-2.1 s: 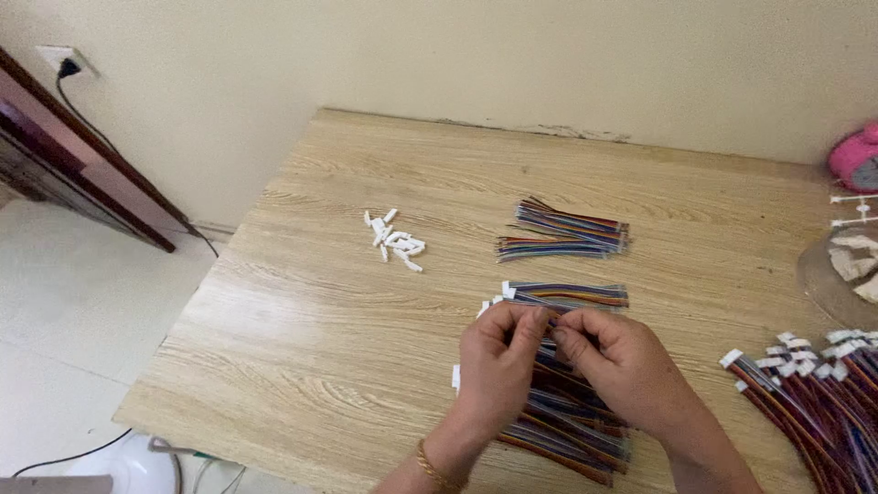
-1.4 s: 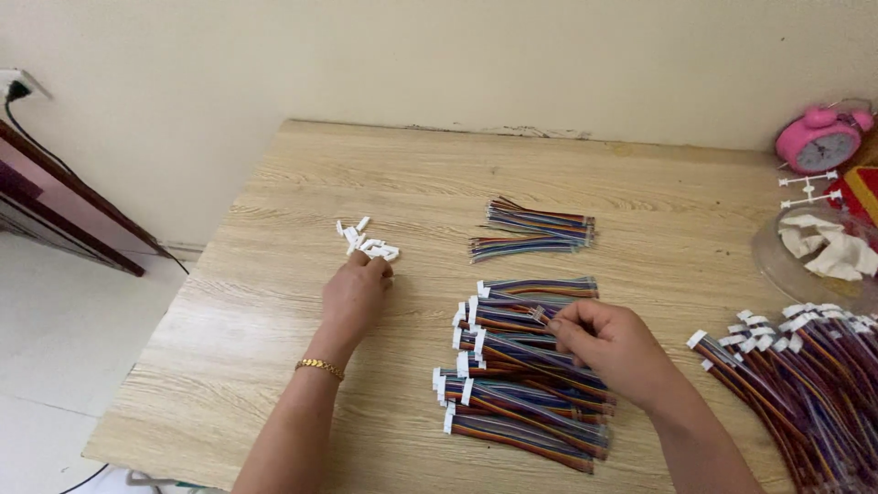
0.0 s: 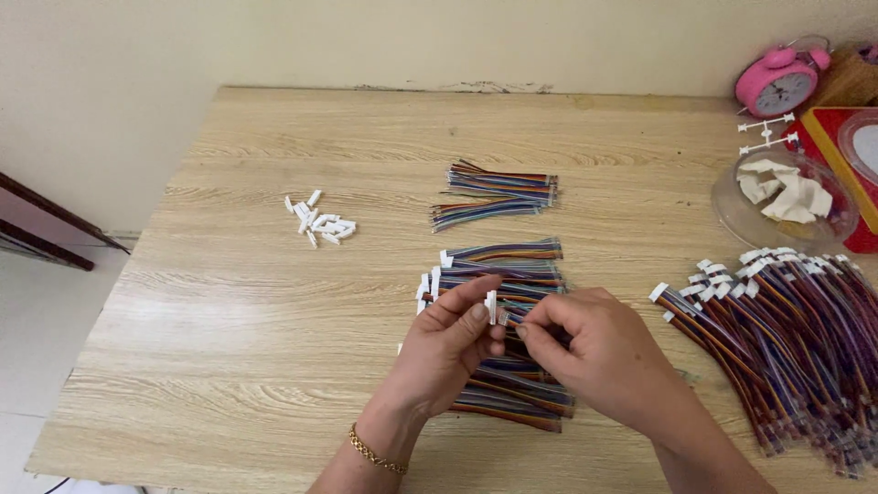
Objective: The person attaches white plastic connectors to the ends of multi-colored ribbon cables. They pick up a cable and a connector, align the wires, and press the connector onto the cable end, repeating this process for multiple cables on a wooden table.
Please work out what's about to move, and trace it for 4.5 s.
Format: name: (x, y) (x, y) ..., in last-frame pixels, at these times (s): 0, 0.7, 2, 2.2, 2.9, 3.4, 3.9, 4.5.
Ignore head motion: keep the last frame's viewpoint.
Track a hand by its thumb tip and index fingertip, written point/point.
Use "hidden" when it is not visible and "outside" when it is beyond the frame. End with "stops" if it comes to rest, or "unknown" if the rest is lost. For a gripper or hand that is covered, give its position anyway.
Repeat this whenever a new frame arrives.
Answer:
multi-colored ribbon cable: (590, 346) (593, 344) (601, 341) (606, 347) (615, 350) (619, 345) (603, 336) (599, 335)
white plastic connector: (491, 306) (493, 308) (498, 308) (502, 309) (506, 310) (509, 313) (505, 305) (503, 306)
left hand: (482, 307)/(497, 281) (483, 308)/(497, 283) (491, 313)/(501, 288) (496, 313)/(505, 288) (499, 317)/(508, 291) (502, 319)/(511, 295) (498, 311)/(507, 292) (497, 315)/(504, 296)

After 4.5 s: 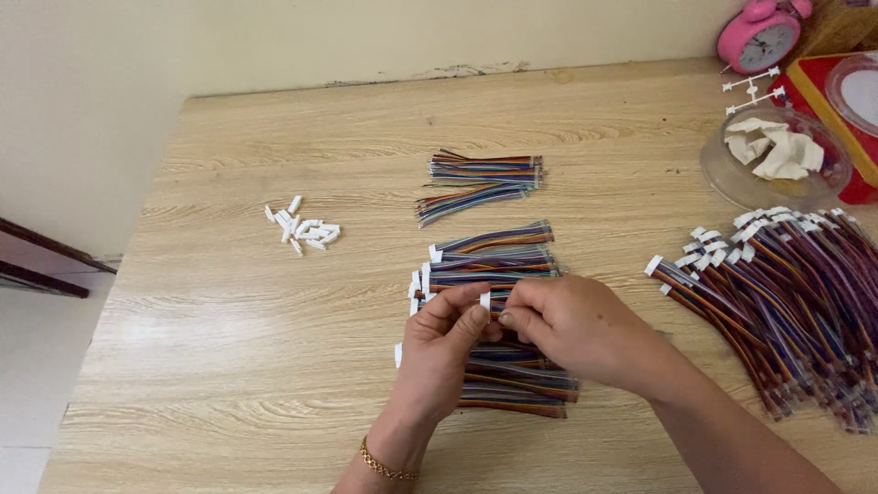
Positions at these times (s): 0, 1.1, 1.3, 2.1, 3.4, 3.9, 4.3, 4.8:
multi-colored ribbon cable: (582, 321) (576, 313) (566, 307) (493, 285) (386, 305) stops
white plastic connector: (484, 302) (481, 302) (474, 299) (424, 289) (403, 243) stops
multi-colored ribbon cable: hidden hidden hidden (504, 244) (487, 282) (504, 306) stops
left hand: (482, 310)/(487, 290) (479, 310)/(486, 289) (470, 308)/(477, 290) (420, 295)/(416, 268) (478, 274)/(489, 286) (466, 279)/(472, 279) (475, 286)/(480, 284) (475, 286)/(482, 285)
right hand: (501, 319)/(512, 321) (493, 322)/(508, 323) (499, 318)/(501, 309) (562, 263)/(558, 276) (557, 300)/(558, 308) (531, 292)/(524, 266) (490, 294)/(488, 294) (497, 295)/(505, 293)

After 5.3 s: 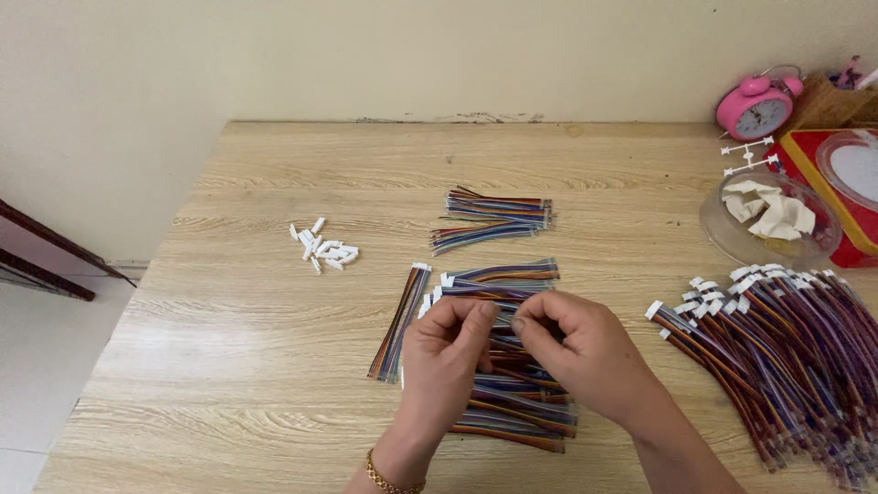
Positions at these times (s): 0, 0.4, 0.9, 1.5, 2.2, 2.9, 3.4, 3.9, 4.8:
multi-colored ribbon cable: (532, 335) (537, 334) (559, 332) (574, 349) (581, 353) (596, 354) stops
white plastic connector: hidden hidden (487, 324) (493, 329) (495, 325) (502, 318) (503, 323) stops
left hand: (489, 308)/(495, 314) (488, 306)/(496, 316) (484, 330)/(491, 329) (482, 317)/(493, 324) (485, 317)/(495, 319) (498, 321)/(509, 316) (496, 317)/(509, 321) (498, 319)/(509, 319) (503, 327)/(513, 322)
right hand: (520, 327)/(524, 332) (512, 324)/(515, 325) (524, 321)/(527, 324) (522, 334)/(536, 338) (523, 330)/(541, 328) (527, 332)/(547, 333) (529, 329)/(546, 330) (534, 337)/(547, 335) (538, 336)/(552, 338)

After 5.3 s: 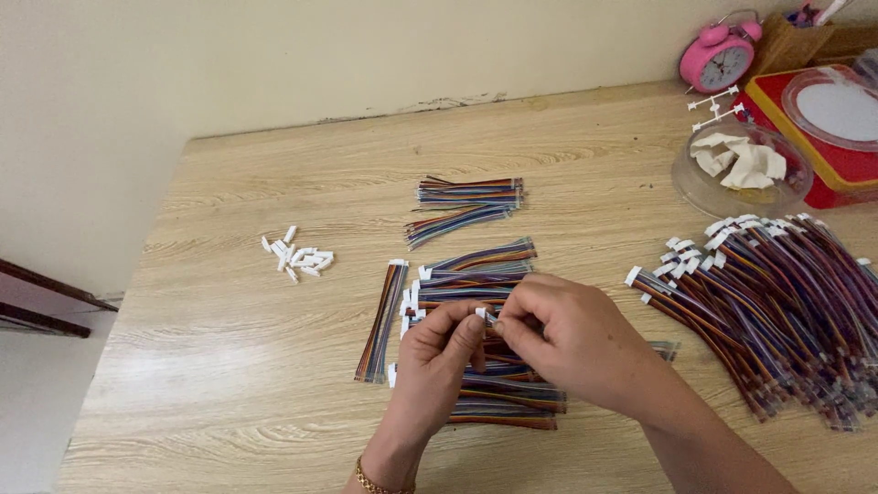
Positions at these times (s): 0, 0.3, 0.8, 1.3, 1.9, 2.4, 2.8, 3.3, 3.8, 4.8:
multi-colored ribbon cable: (383, 322) (383, 322) (383, 322) (376, 323) (364, 318) (455, 325) hidden hidden hidden hidden
white plastic connector: (398, 262) (398, 262) (398, 262) (389, 269) (368, 251) (421, 274) hidden hidden hidden hidden
multi-colored ribbon cable: (579, 336) (586, 334) (582, 336) (494, 318) hidden hidden hidden hidden hidden hidden
white plastic connector: (480, 316) (486, 318) (482, 322) (420, 324) hidden hidden hidden hidden hidden hidden
multi-colored ribbon cable: hidden hidden hidden hidden (461, 203) (463, 197) (460, 221) (443, 249) (434, 266) (446, 270)
left hand: (480, 320)/(490, 312) (485, 323)/(495, 314) (484, 328)/(493, 323) (388, 344)/(358, 322) (357, 337)/(355, 338) (460, 342)/(450, 340) (500, 350)/(494, 326) (479, 291)/(482, 267) (461, 280)/(475, 289) (448, 273)/(459, 295)
right hand: (502, 329)/(517, 325) (508, 326)/(519, 319) (502, 328)/(514, 324) (432, 319)/(441, 313) (517, 200)/(522, 183) (505, 209)/(513, 199) (510, 189)/(520, 183) (542, 236)/(542, 258) (511, 283)/(505, 292) (524, 279)/(533, 306)

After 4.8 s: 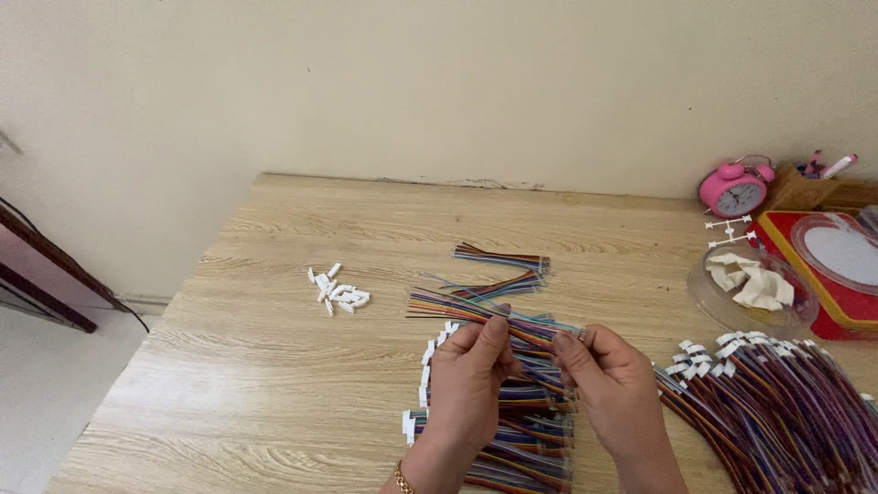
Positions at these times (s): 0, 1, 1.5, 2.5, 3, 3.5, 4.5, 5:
multi-colored ribbon cable: (494, 317) (496, 322) (532, 337) (530, 363) (537, 370) (523, 351) (513, 361) (532, 369)
left hand: (497, 319)/(503, 341) (529, 337)/(541, 352) (446, 313)/(461, 315) (512, 349)/(520, 346) (516, 354)/(526, 347) (499, 345)/(512, 350) (482, 350)/(494, 344) (346, 307)/(325, 310)
right hand: (562, 338)/(566, 364) (563, 341)/(558, 359) (599, 358)/(595, 379) (528, 360)/(519, 346) (530, 373)/(524, 366) (532, 365)/(528, 348) (517, 367)/(506, 361) (518, 375)/(513, 382)

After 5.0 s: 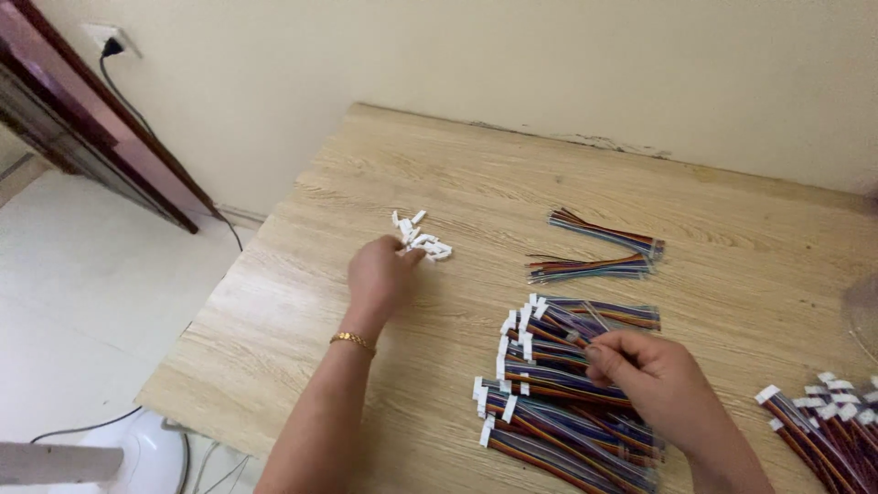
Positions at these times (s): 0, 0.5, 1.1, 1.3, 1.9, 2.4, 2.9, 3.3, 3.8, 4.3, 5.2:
multi-colored ribbon cable: (615, 350) (626, 353) (678, 387) (682, 392) (694, 393) (705, 392) (708, 398) (701, 391) (711, 397) (717, 398) (723, 395)
white plastic connector: hidden (424, 245) (583, 335) (583, 338) (582, 338) (585, 339) (584, 339) (583, 341) (586, 342) (591, 342) (597, 346)
left hand: (423, 251)/(402, 251) (425, 246)/(421, 245) (569, 323)/(589, 314) (573, 328)/(591, 319) (573, 332)/(587, 319) (579, 339)/(589, 323) (575, 335)/(588, 322) (577, 339)/(586, 325) (575, 336)/(590, 324) (587, 343)/(592, 317) (593, 353)/(603, 361)
right hand: (597, 352)/(589, 359) (597, 347)/(592, 360) (607, 366)/(608, 374) (613, 369)/(611, 374) (611, 364)/(622, 368) (625, 371)/(625, 371) (620, 373)/(626, 374) (619, 369)/(625, 378) (621, 378)/(635, 382) (624, 374)/(634, 380) (630, 375)/(638, 376)

